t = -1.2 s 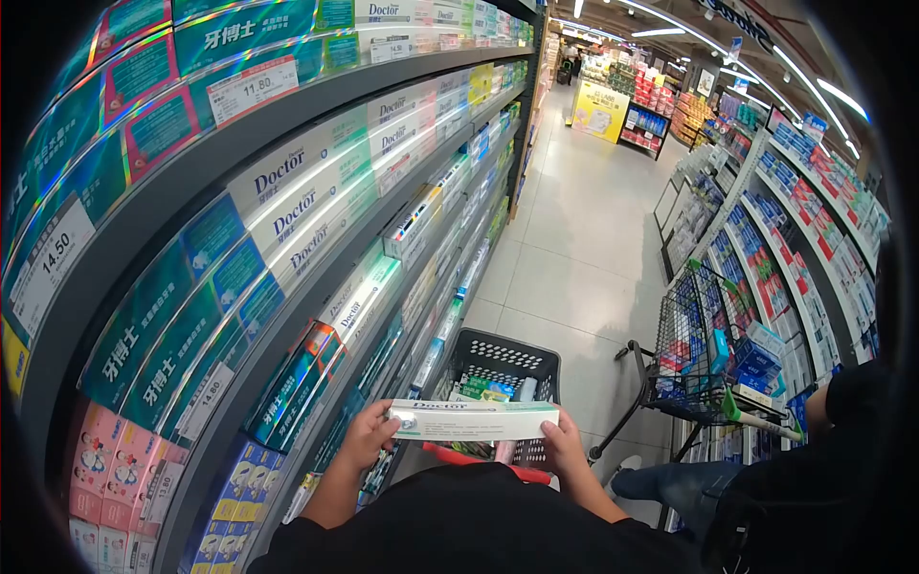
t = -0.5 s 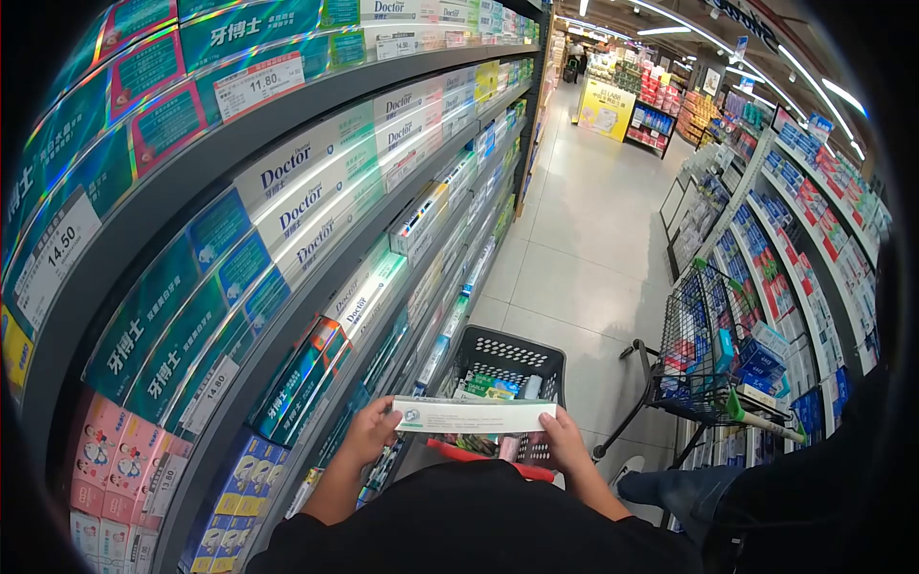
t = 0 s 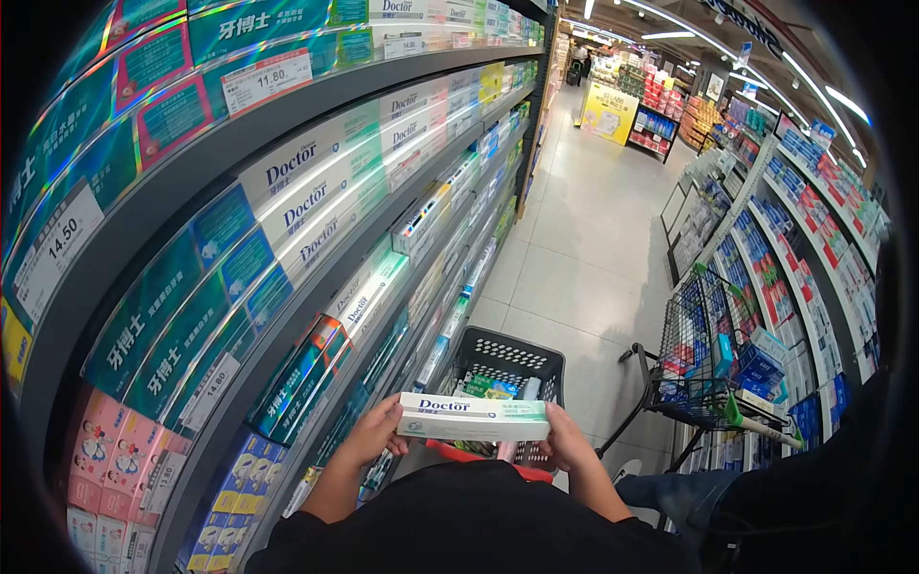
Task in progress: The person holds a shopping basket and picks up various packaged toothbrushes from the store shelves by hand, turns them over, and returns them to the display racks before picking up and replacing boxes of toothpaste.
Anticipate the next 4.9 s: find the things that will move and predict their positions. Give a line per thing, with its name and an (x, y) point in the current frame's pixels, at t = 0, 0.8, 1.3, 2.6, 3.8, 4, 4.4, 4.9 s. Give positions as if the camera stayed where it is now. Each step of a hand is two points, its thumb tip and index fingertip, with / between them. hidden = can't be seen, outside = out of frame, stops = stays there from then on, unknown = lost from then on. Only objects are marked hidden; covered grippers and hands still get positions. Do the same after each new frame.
white and green Doctor toothpaste box: (472, 418) (477, 431) (475, 424) (471, 425) (379, 279) (381, 276) stops
left hand: (402, 410)/(406, 395) (406, 433)/(403, 424) (407, 425)/(402, 412) (385, 398)/(405, 418) (374, 306)/(346, 294) (377, 301)/(349, 294) (370, 311)/(348, 301) (360, 304)/(342, 277)
right hand: (543, 410)/(531, 411) (541, 429)/(565, 425) (547, 430)/(561, 421) (540, 417)/(527, 417) (494, 455)/(508, 442) stops

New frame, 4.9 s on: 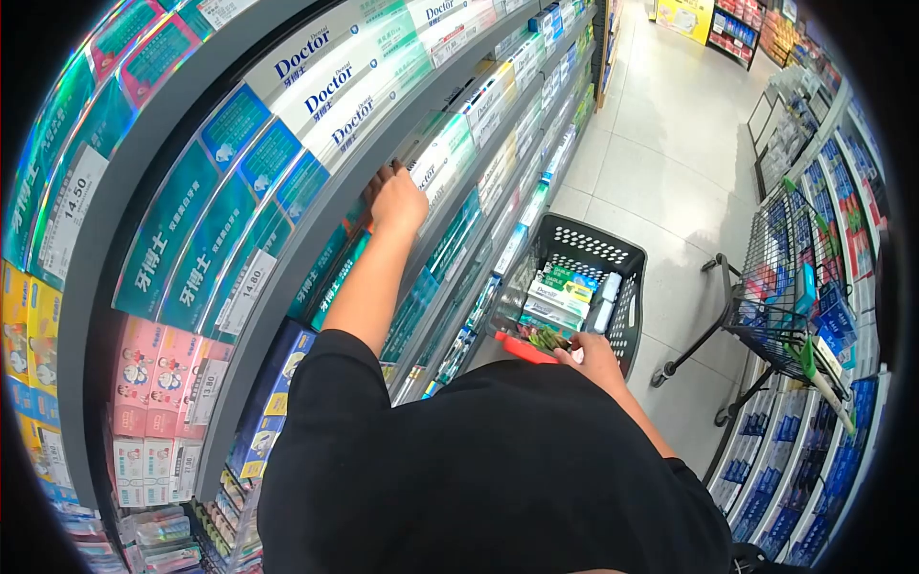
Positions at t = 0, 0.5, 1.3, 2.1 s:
black wheeled shopping basket with red handle: (572, 294) (590, 294) (614, 265) (611, 166)
left hand: (415, 186)/(393, 161) (548, 317)/(550, 304) (587, 287)/(581, 285) (622, 191)/(620, 189)
right hand: (557, 354)/(575, 347) (557, 368)/(552, 353) (571, 322)/(576, 307) (610, 217)/(619, 212)

